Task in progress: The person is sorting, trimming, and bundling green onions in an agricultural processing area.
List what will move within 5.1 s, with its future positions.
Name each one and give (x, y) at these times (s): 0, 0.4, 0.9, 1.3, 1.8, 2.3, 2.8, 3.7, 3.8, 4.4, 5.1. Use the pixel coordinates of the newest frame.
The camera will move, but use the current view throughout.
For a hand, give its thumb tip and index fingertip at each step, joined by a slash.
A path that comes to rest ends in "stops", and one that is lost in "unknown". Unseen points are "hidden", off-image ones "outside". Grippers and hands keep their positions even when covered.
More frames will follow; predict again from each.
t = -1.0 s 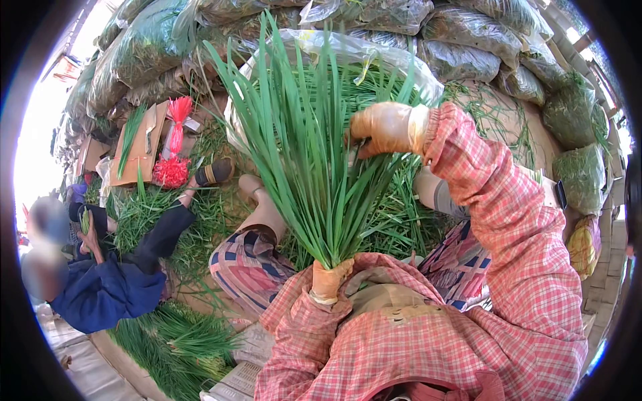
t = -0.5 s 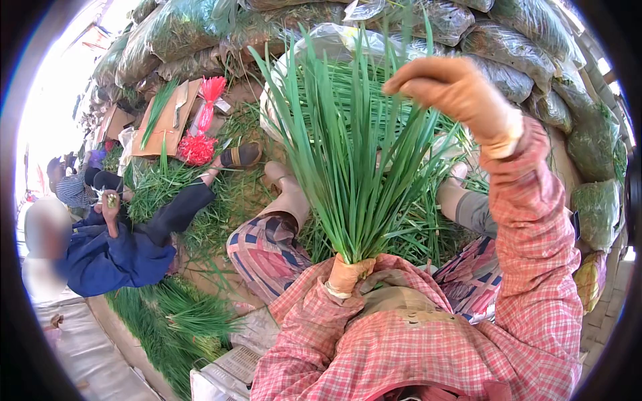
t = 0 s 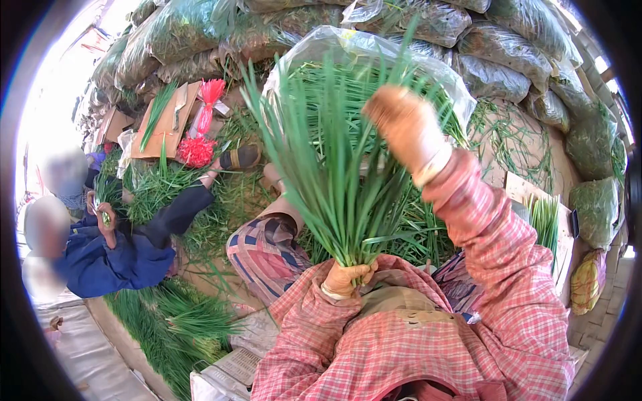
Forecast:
bunch of green onions: (339, 180) (303, 184) (286, 188) (277, 298) (274, 290) (600, 156) (585, 281) (552, 247) stops
left hand: (366, 268)/(371, 254) (346, 274)/(357, 258) (299, 274)/(296, 258) (201, 332)/(204, 313) (186, 321)/(185, 303) (553, 45)/(585, 62) (561, 241)/(560, 222) (556, 245)/(536, 229) (557, 244)/(535, 229) (530, 221)/(534, 204) (520, 230)/(520, 227)
right hand: (373, 107)/(377, 100) (474, 155)/(473, 146) (396, 271)/(390, 257) (406, 256)/(400, 250) (394, 241)/(392, 208) (606, 230)/(620, 167) (582, 262)/(597, 241) (559, 224)/(562, 220) (554, 224)/(560, 219) (554, 252)/(555, 254) (558, 232)/(555, 234)

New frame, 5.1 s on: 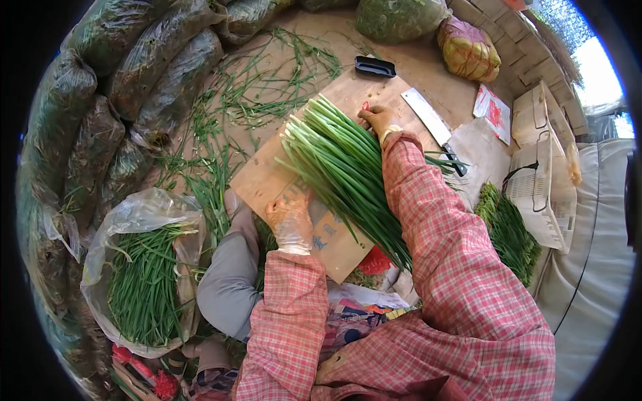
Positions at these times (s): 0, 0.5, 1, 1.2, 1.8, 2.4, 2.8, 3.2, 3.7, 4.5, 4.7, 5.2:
bunch of green onions: (353, 170) (353, 170) (361, 174) (380, 179) (379, 177) (378, 181) (374, 180) (374, 172) (391, 179) (357, 177) (370, 164) (345, 189)
red twist tie: (365, 106) (366, 114) (346, 161) (342, 162) (347, 136) (348, 140) (346, 141) hidden hidden hidden hidden hidden
left hand: (304, 203)/(301, 199) (339, 185)/(337, 180) (338, 164)/(340, 161) (340, 166)/(342, 165) (349, 144)/(345, 149) (351, 143)/(344, 148) (352, 149)/(345, 137) (359, 160)/(348, 130) (389, 151)/(373, 130) (341, 254)/(306, 152) (363, 270)/(342, 159) (358, 238)/(337, 170)
right hand: (359, 113)/(361, 114) (361, 120)/(363, 121) (355, 130)/(359, 130) (347, 142)/(352, 144) (352, 139)/(353, 139) (360, 146)/(356, 141) (353, 143)/(353, 144) (344, 159)/(348, 156) (341, 214)/(325, 213) (335, 248)/(348, 183) (345, 214)/(353, 175) (352, 227)/(362, 171)

